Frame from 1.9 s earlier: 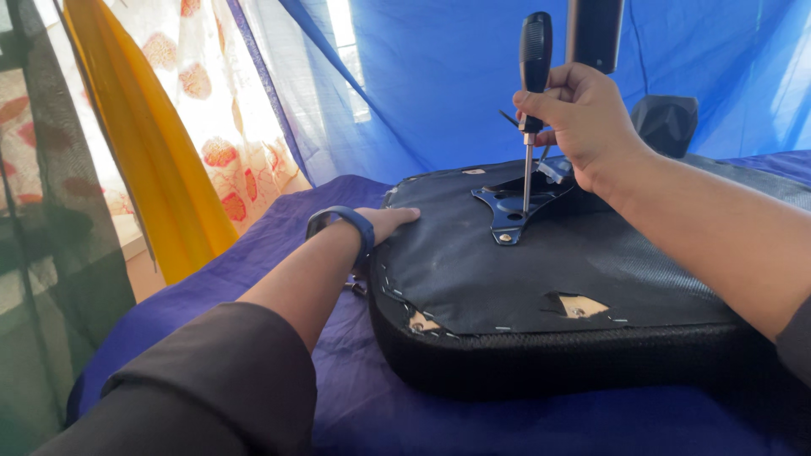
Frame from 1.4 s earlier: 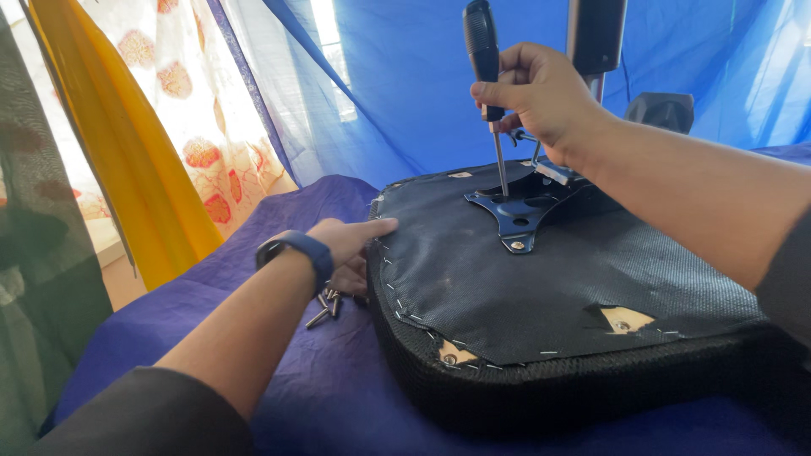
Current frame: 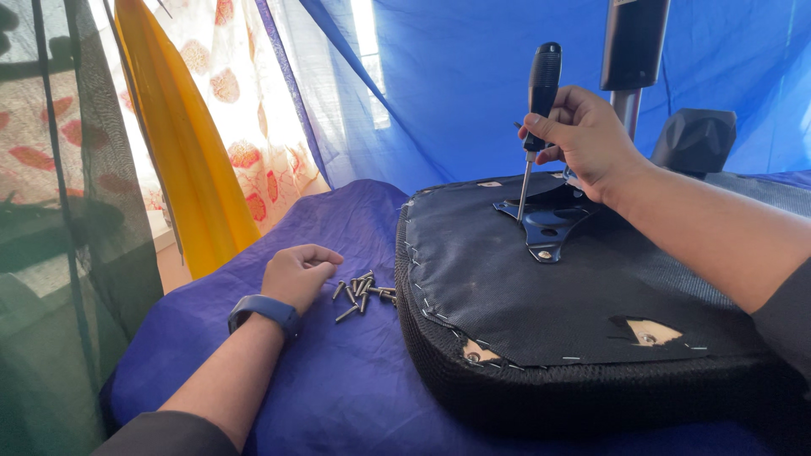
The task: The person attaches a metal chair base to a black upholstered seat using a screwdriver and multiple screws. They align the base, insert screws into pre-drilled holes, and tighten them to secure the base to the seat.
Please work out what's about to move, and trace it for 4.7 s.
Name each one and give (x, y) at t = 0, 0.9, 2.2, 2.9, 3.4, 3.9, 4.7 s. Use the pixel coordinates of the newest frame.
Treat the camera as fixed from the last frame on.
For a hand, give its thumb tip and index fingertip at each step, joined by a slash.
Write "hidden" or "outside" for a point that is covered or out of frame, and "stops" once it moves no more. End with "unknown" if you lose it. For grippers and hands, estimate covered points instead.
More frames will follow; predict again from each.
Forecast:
black-handled screwdriver: (535, 133) (534, 132) (533, 108) (525, 112) (531, 108) (523, 115) (508, 122)
left hand: (331, 267)/(338, 259) (376, 297)/(379, 285) (376, 199)/(382, 194) (498, 189)/(504, 183) (497, 197)/(503, 188) (501, 195)/(503, 191) (502, 198)/(499, 198)
right hand: (529, 117)/(536, 114) (527, 119)/(534, 114) (524, 94)/(536, 87) (527, 84)/(526, 83) (526, 87)/(524, 87) (518, 88)/(520, 87) (503, 102)/(502, 99)

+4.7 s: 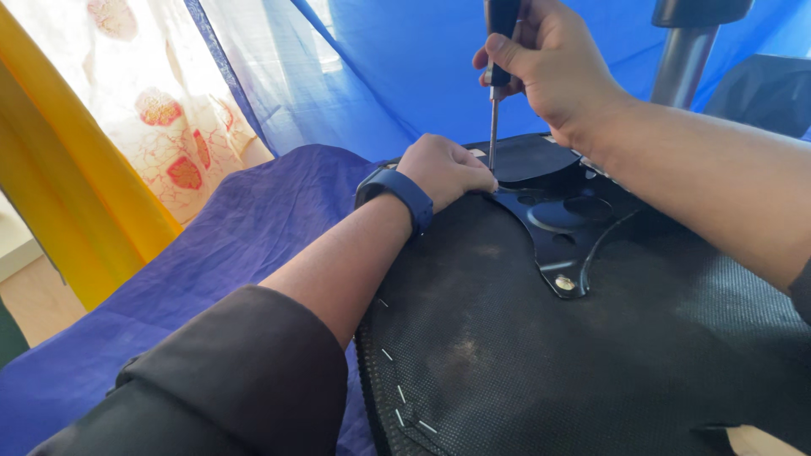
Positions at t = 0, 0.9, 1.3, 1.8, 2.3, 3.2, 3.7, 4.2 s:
black-handled screwdriver: (498, 70) (499, 70) (501, 61) (496, 63) (500, 64) (489, 70) (496, 72) (479, 77)
left hand: (489, 183)/(485, 181) (490, 184)/(487, 182) (486, 184)/(487, 176) (485, 184)/(486, 177) (483, 186)/(484, 179) (499, 157)/(504, 152) (498, 151)/(502, 151) (495, 151)/(489, 147)
right hand: (492, 37)/(490, 33) (492, 30)/(489, 33) (494, 28)/(491, 24) (483, 42)/(492, 20) (479, 49)/(506, 20) (482, 49)/(491, 34) (466, 63)/(486, 46) (458, 73)/(489, 34)

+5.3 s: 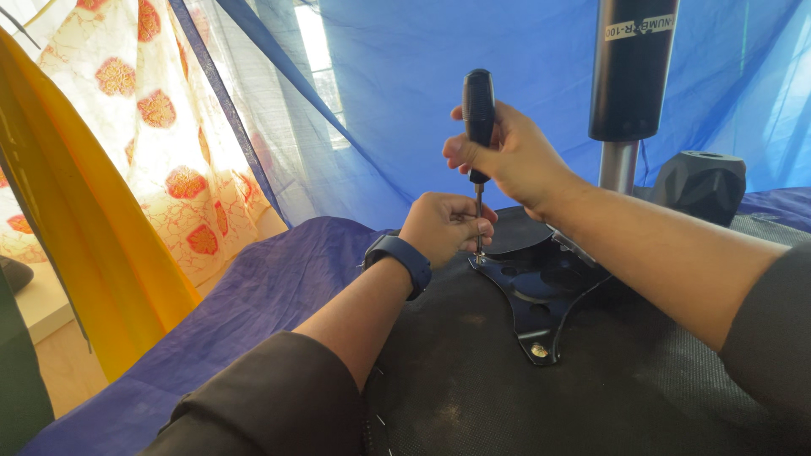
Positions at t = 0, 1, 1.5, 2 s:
right hand: (453, 147)/(461, 122) (476, 151)/(465, 140) (471, 159)/(463, 140) (469, 145)/(476, 138)

